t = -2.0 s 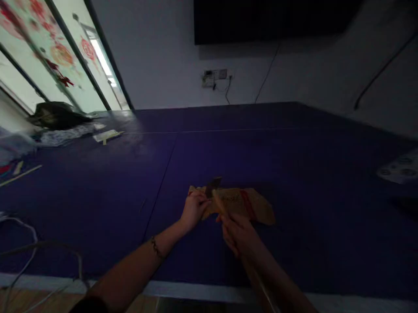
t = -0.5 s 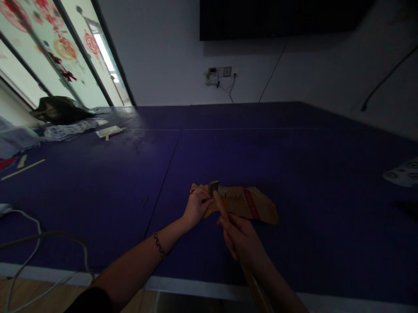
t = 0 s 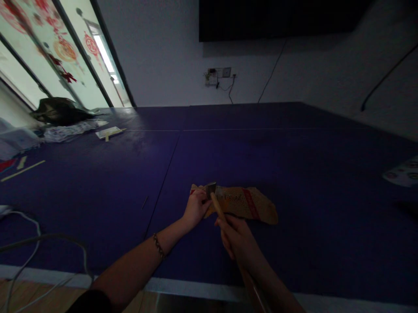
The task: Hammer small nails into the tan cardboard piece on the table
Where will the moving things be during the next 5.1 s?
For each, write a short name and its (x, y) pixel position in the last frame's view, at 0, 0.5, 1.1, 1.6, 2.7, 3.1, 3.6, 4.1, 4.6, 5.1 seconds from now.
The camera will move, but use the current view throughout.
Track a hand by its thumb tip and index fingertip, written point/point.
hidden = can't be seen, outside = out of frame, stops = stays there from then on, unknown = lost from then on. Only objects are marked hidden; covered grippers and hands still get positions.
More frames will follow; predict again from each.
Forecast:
wooden-handled hammer: (231, 235) (231, 235) (283, 220) (284, 220) (280, 224) (276, 227) (270, 227) stops
small metal nail: (145, 202) (145, 202) (145, 202) (145, 202) (155, 197) (201, 188) (206, 195) stops
left hand: (212, 201)/(213, 203) (212, 201)/(213, 203) (211, 202)/(212, 188) (210, 200)/(207, 185) (148, 204)/(150, 206) (201, 192)/(202, 192) (204, 197)/(204, 199) (204, 198)/(206, 200) (205, 199)/(208, 200) (205, 199)/(209, 199)
right hand: (217, 218)/(215, 227) (217, 217)/(215, 226) (273, 188)/(270, 199) (275, 190)/(276, 199) (269, 194)/(273, 198) (264, 192)/(268, 199) (259, 194)/(262, 200) stops

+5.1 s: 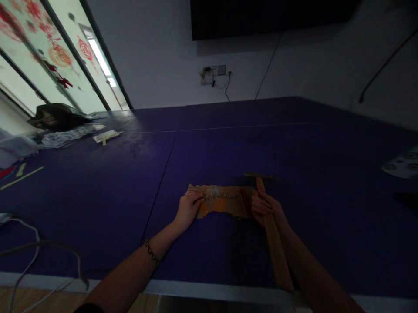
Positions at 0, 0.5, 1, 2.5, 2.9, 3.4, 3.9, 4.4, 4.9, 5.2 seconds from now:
wooden-handled hammer: (269, 223) (278, 227) (222, 234) (260, 216) (260, 220) stops
left hand: (203, 199)/(206, 199) (204, 199)/(207, 199) (203, 199)/(206, 202) (204, 201)/(205, 196) (207, 203)/(209, 192) (210, 199)/(212, 198) (215, 204)/(217, 195) (217, 205)/(220, 193) (223, 196)/(226, 198) (223, 196)/(225, 197)
right hand: (255, 190)/(259, 196) (256, 200)/(261, 208) (205, 212)/(209, 225) (253, 187)/(249, 197) (248, 184)/(250, 196) (247, 182)/(249, 196) stops

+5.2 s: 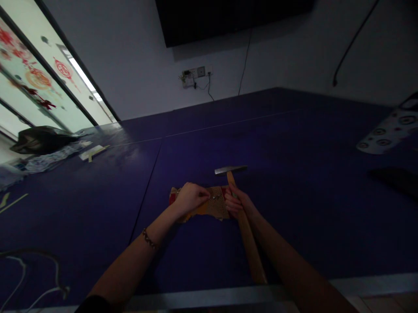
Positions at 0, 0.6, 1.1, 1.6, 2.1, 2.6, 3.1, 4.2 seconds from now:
wooden-handled hammer: (242, 217) (251, 216) (248, 218) (237, 221) (239, 221) (240, 220) (245, 231) (236, 237)
right hand: (227, 183)/(229, 195) (234, 189)/(232, 194) (229, 189)/(230, 195) (221, 192)/(222, 196) (221, 193)/(222, 194) (223, 191)/(223, 193) (227, 202)/(228, 206) (215, 217)/(221, 225)

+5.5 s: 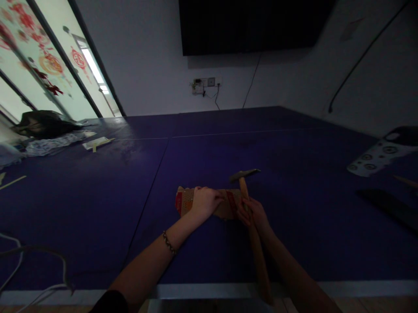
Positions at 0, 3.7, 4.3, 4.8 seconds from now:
wooden-handled hammer: (253, 227) (327, 206) stops
left hand: (222, 199)/(221, 198) (191, 284)/(201, 267) (170, 188)/(180, 185) (186, 201)/(183, 184)
right hand: (242, 197)/(242, 202) (247, 173)/(239, 178) (267, 175)/(243, 180) (248, 184)/(239, 183)

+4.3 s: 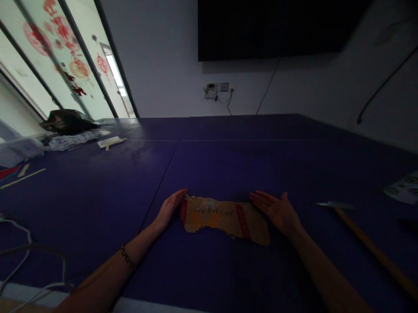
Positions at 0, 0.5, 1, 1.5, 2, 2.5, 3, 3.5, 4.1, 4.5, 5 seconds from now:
left hand: (175, 195)/(186, 192) (191, 211)/(189, 191) (204, 220)/(202, 186) (208, 219)/(211, 195) (208, 218)/(213, 197) (208, 217)/(213, 199) (206, 214)/(211, 199) (206, 213)/(212, 199) (206, 214)/(213, 201) (206, 215)/(213, 201) (207, 218)/(197, 185)
right hand: (283, 191)/(255, 193) (261, 199)/(250, 197) (240, 216)/(239, 195) (236, 233)/(224, 217) (231, 240)/(220, 215) (238, 229)/(232, 202) (236, 226)/(228, 207) (233, 230)/(223, 211) (228, 232)/(219, 211) (228, 231)/(220, 211) (233, 232)/(223, 218)

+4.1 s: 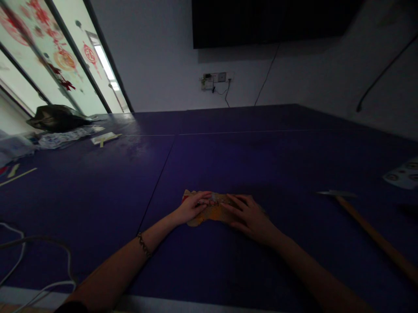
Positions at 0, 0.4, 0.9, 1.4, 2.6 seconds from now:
left hand: (207, 207)/(213, 194) (207, 208)/(213, 194) (208, 211)/(196, 178) (216, 222)/(216, 214) (213, 220)/(211, 219)
right hand: (230, 224)/(220, 204) (230, 223)/(221, 204) (235, 224)/(224, 211) (250, 208)/(233, 201) (218, 197)/(218, 196)

